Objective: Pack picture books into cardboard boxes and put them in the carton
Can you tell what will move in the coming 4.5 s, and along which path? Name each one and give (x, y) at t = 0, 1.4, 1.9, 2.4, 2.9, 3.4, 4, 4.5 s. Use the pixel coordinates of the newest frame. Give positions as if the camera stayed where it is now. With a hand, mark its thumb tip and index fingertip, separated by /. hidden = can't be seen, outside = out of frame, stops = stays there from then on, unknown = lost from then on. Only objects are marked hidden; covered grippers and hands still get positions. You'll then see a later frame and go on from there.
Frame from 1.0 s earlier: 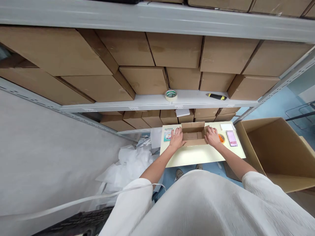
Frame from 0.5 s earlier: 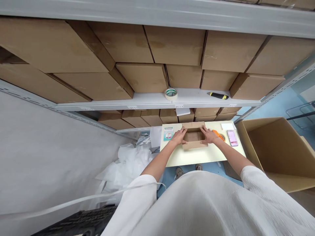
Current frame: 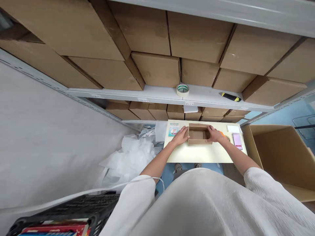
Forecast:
small picture book: (174, 130) (174, 130) (174, 130) (174, 130) (171, 127) (197, 126) (203, 135) (202, 136)
white foam wrapping sheet: (161, 131) (167, 129) (171, 130) (173, 131) (170, 127) (197, 120) (204, 133) (204, 135)
left hand: (188, 137)/(188, 128) (171, 130)/(169, 125) (170, 131)/(169, 129) (175, 132)/(170, 129) (170, 129)/(165, 126) (191, 130)/(192, 128) (199, 139)/(198, 133) (199, 139)/(199, 133)
right hand: (207, 142)/(205, 127) (207, 142)/(207, 127) (207, 142)/(206, 126) (207, 142)/(206, 126) (207, 142)/(206, 127) (206, 142)/(205, 127) (207, 143)/(204, 128) (207, 143)/(204, 133)

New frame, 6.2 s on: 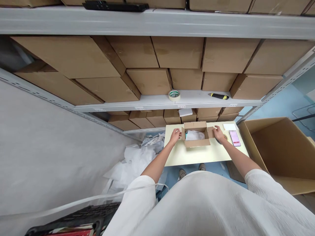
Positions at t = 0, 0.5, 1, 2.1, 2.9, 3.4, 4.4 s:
orange and blue tape dispenser: (224, 137) (224, 137) (224, 137) (224, 137) (220, 136) (219, 131) (203, 128)
left hand: (180, 131)/(180, 129) (182, 145)/(187, 138) (185, 136)/(185, 129) (192, 140)/(194, 136) stops

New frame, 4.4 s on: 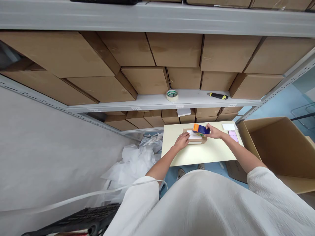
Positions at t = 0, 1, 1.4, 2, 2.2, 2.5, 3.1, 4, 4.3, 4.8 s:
orange and blue tape dispenser: (201, 129) (198, 131) (194, 132) (197, 131) (196, 131) (196, 130) (197, 131) (208, 131) (218, 133) (218, 132)
left hand: (188, 141)/(191, 136) (190, 131)/(187, 127) (186, 133)/(181, 129) (177, 135)/(172, 132) (178, 134)/(173, 132) (183, 135)/(179, 134) (183, 136)/(183, 133) (189, 142)/(188, 130) stops
right hand: (206, 135)/(207, 130) (206, 137)/(205, 130) (202, 137)/(201, 131) (205, 134)/(204, 130) (205, 134)/(203, 130) (204, 134)/(202, 130) (204, 134)/(202, 129) (215, 135)/(213, 131) (227, 136)/(224, 133) (227, 137)/(224, 132)

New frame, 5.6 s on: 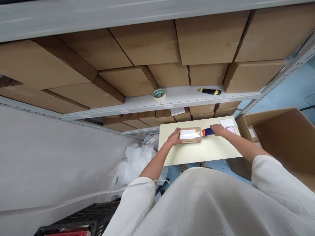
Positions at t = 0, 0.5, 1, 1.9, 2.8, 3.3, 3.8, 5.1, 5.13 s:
orange and blue tape dispenser: (208, 132) (205, 132) (216, 125) (183, 94) (183, 91) stops
white shipping label: (227, 123) (227, 123) (227, 123) (227, 123) (227, 123) (227, 123) (227, 123) (229, 116) (229, 116)
left hand: (183, 142)/(181, 128) (183, 143)/(181, 128) (183, 143)/(181, 128) (183, 143)/(182, 128) (183, 143)/(183, 133) (202, 138)/(204, 132) (221, 133)/(222, 129) (229, 120)/(228, 117) (229, 120)/(227, 117)
right hand: (217, 135)/(212, 130) (211, 136)/(208, 133) (218, 124)/(219, 127) (188, 97)/(186, 91) (201, 135)/(202, 135) (222, 134)/(220, 133) (239, 128)/(235, 125) (232, 118)/(230, 116) (232, 118)/(230, 116)

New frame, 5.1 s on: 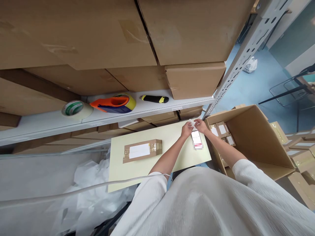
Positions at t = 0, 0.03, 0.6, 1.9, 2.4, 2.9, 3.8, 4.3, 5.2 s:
white shipping label: (193, 123) (193, 123) (192, 123) (193, 124) (193, 124) (193, 124) (186, 125) (179, 127) (170, 136)
left hand: (193, 127)/(192, 123) (193, 128)/(192, 123) (190, 127)/(190, 124) (192, 128)/(191, 125) (192, 129)/(191, 124) (191, 129)/(192, 124) (179, 129)/(178, 125) (171, 130)/(169, 126) (161, 135)/(157, 134)

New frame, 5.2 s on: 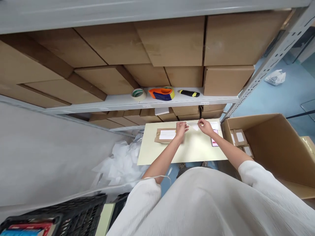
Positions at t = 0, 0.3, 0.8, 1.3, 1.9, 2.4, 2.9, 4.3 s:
small cardboard box: (168, 136) (168, 136) (168, 136) (168, 136) (168, 136) (170, 137) (183, 137) (253, 160)
white shipping label: (192, 126) (178, 128) (168, 133) (168, 135) (168, 136) (170, 137) (183, 137) (254, 160)
left hand: (186, 123)/(183, 123) (172, 128)/(169, 123) (162, 134)/(159, 128) (161, 136)/(160, 129) (163, 140)/(167, 134) (165, 147)/(163, 131) (175, 145)/(178, 129) (243, 154)/(258, 153)
right hand: (199, 124)/(198, 124) (184, 127)/(185, 126) (175, 132)/(177, 127) (176, 136)/(176, 131) (170, 141)/(172, 133) (172, 144)/(178, 131) (188, 149)/(192, 130) (248, 168)/(264, 162)

